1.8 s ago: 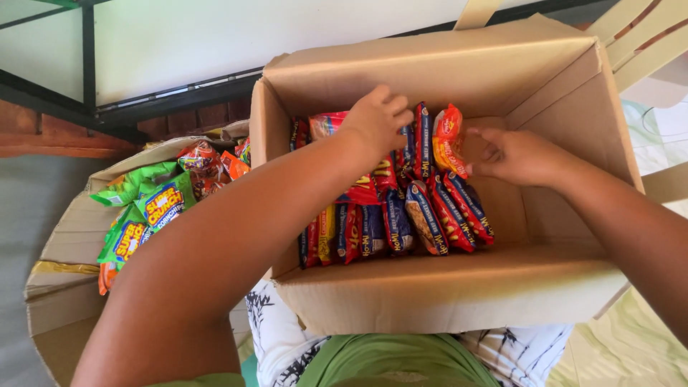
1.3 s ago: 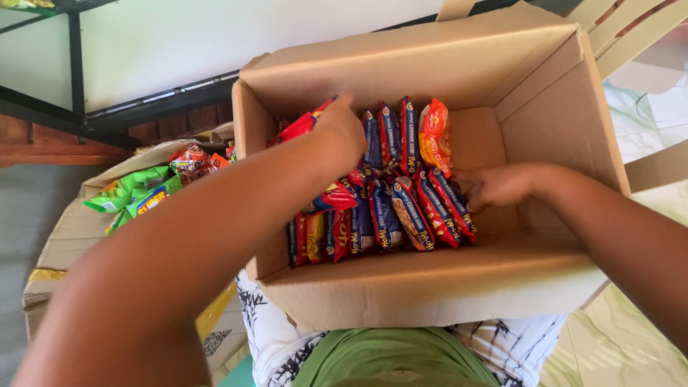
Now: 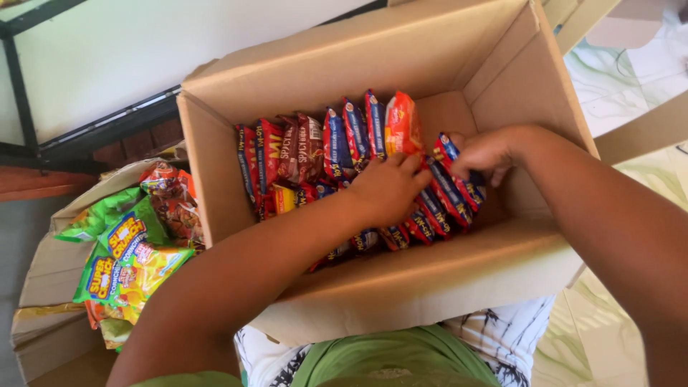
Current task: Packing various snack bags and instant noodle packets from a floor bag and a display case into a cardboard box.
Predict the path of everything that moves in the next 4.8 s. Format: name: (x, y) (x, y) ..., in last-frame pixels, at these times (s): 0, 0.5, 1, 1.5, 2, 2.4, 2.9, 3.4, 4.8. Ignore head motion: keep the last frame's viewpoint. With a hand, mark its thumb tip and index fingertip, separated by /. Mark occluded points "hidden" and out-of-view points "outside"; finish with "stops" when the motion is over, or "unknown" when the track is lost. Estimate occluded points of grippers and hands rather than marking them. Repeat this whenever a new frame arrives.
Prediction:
red and blue Ho-Mi noodle packet: (460, 172) (452, 194) outside stops
left hand: (416, 203)/(432, 174) (391, 222)/(403, 183) (191, 197)/(188, 146) unknown
right hand: (461, 180)/(448, 154) (446, 180)/(432, 120) (307, 125)/(272, 74) unknown

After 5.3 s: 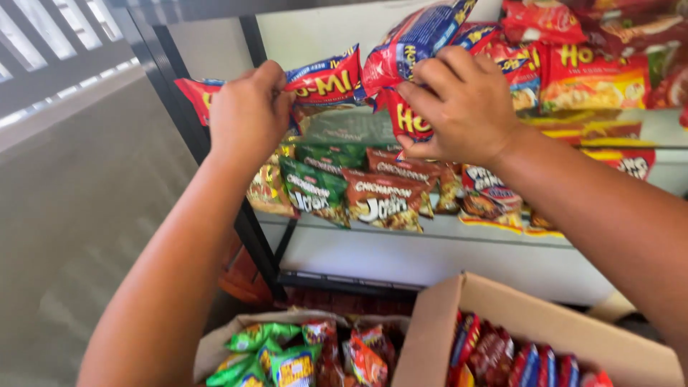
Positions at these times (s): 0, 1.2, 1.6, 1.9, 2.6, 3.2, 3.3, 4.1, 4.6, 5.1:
red and blue Ho-Mi noodle packet: (206, 100) outside outside outside stops
red and blue Ho-Mi noodle packet: (323, 82) outside outside hidden hidden outside outside outside stops
bunch of red and blue Ho-Mi noodle packets: (419, 70) outside outside outside outside outside outside outside stops
left hand: (291, 95)/(278, 89) (577, 383)/(561, 373) outside/(504, 375) outside outside outside outside outside outside outside
right hand: (407, 135)/(406, 89) outside outside outside outside outside outside outside outside outside

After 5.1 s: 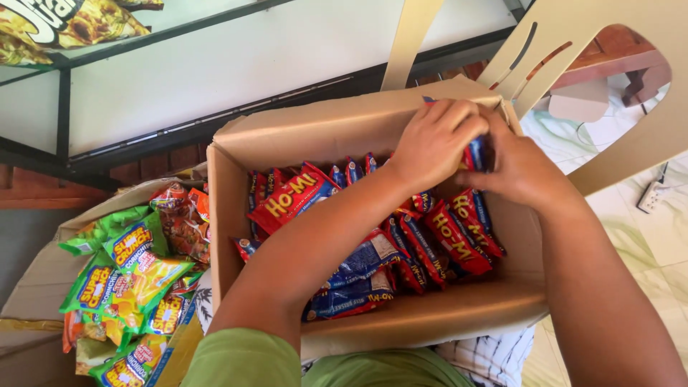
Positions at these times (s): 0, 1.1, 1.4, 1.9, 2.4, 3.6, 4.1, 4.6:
red and blue Ho-Mi noodle packet: (296, 200) (296, 200) (295, 215) (353, 188) (464, 171) (472, 166) stops
bunch of red and blue Ho-Mi noodle packets: (360, 263) (360, 263) (360, 263) (360, 263) (360, 263) (360, 263) (362, 288) (365, 313)
left hand: (466, 141)/(475, 126) (447, 285)/(451, 252) (354, 197)/(347, 182) (339, 183)/(341, 164) (467, 184)/(481, 174) (515, 258)/(528, 254) (497, 290)/(518, 285) (348, 337)/(397, 284)
right hand: (462, 166)/(475, 110) (450, 185)/(457, 149) (451, 178)/(456, 140) (438, 164)/(429, 118) (479, 169)/(468, 141) (482, 165)/(469, 163) (460, 205)/(456, 201) (412, 257)/(398, 237)

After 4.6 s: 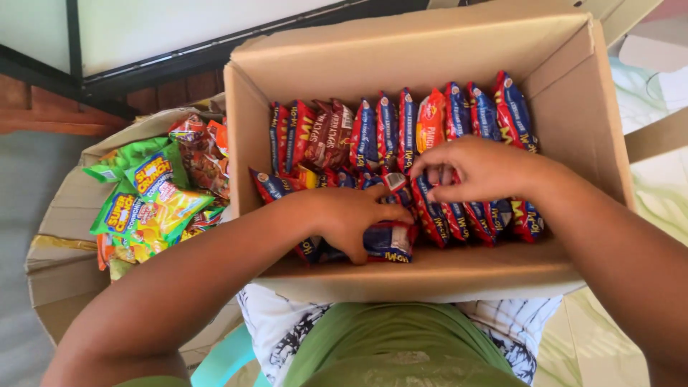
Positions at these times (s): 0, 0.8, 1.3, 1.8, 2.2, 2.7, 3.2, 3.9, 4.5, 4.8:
red and blue Ho-Mi noodle packet: (277, 190) (295, 261) (288, 251) (279, 243) hidden hidden hidden hidden hidden hidden
bunch of red and blue Ho-Mi noodle packets: (385, 231) (334, 183) (353, 171) (390, 141) (462, 112) (477, 120) (513, 128) (493, 106) (492, 125) (492, 125)
left hand: (360, 264)/(413, 221) (302, 259)/(315, 213) (298, 255)/(312, 225) (350, 131)/(357, 102) (358, 177)/(397, 138) (420, 112)/(410, 90) (491, 106)/(469, 81) (470, 130)/(466, 116) (438, 87)/(448, 44) unknown
right hand: (432, 195)/(419, 176) (397, 197)/(366, 135) (401, 190)/(383, 133) (457, 110)/(452, 99) (481, 105)/(490, 77) (526, 96)/(548, 71) (515, 113)/(529, 98) (484, 116)/(493, 101) (454, 51)/(469, 33) outside

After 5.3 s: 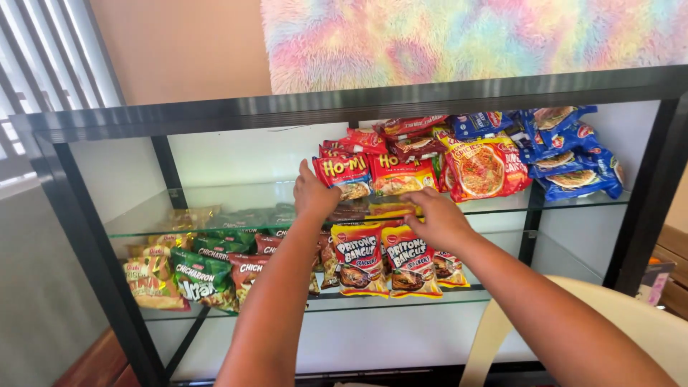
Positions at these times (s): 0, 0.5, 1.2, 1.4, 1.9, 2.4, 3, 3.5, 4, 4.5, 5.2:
pair of red and blue Ho-Mi noodle packets: (344, 176) (364, 171) (407, 236) (450, 298) outside outside outside hidden hidden hidden outside
Xtra Big pancit canton packet: (414, 126) (414, 126) (414, 126) (414, 126) (414, 126) (414, 126) (414, 126) (414, 126) (414, 126) (417, 114) (428, 214)
maroon spicy beef noodle packet: (416, 146) (416, 146) (416, 146) (416, 146) (416, 146) (416, 146) (416, 146) (416, 146) (416, 146) (419, 140) (427, 280)
left hand: (337, 189)/(307, 160) (354, 189)/(338, 159) (376, 253)/(395, 217) (415, 310)/(430, 265) outside outside outside (419, 213)/(419, 179) (414, 161)/(421, 123) (400, 150)/(410, 134) (389, 266)/(409, 248)
right hand: (408, 220)/(404, 199) (375, 193)/(398, 152) (415, 274)/(426, 213) (458, 342)/(470, 267) outside outside outside (460, 231)/(455, 207) (433, 195)/(436, 168) (441, 194)/(441, 172) (471, 217)/(447, 212)

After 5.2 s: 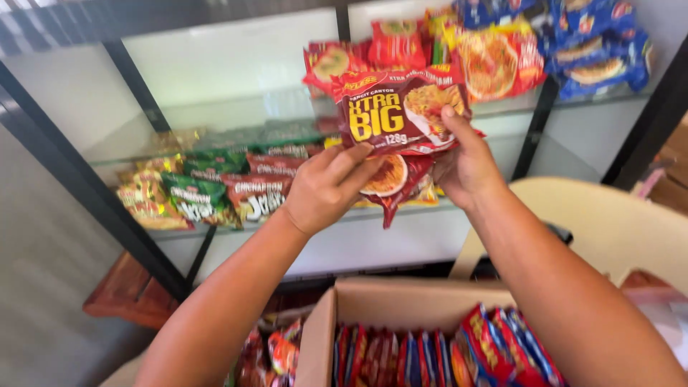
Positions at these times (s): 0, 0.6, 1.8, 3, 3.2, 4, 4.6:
Xtra Big pancit canton packet: (403, 110) (498, 316) outside stops
maroon spicy beef noodle packet: (392, 183) (415, 345) (484, 375) hidden hidden hidden (432, 318)
red noodle packet with bowl picture: (333, 67) (333, 67) (333, 67) (333, 67) (323, 56) (336, 62) (326, 76)
red and yellow noodle packets: (394, 63) (394, 63) (394, 63) (394, 63) (358, 47) (369, 49) (364, 51)
left hand: (357, 172)/(377, 150) (384, 349)/(399, 318) (481, 338)/(469, 331) (327, 92)/(298, 55) (322, 73)/(274, 42) (338, 79)/(308, 64) (335, 91)/(302, 84)
right hand: (453, 110)/(429, 107) (530, 304)/(517, 284) (485, 381)/(490, 343) (363, 124)/(375, 70) (342, 91)/(366, 30) (366, 106)/(373, 65) (384, 95)/(390, 51)

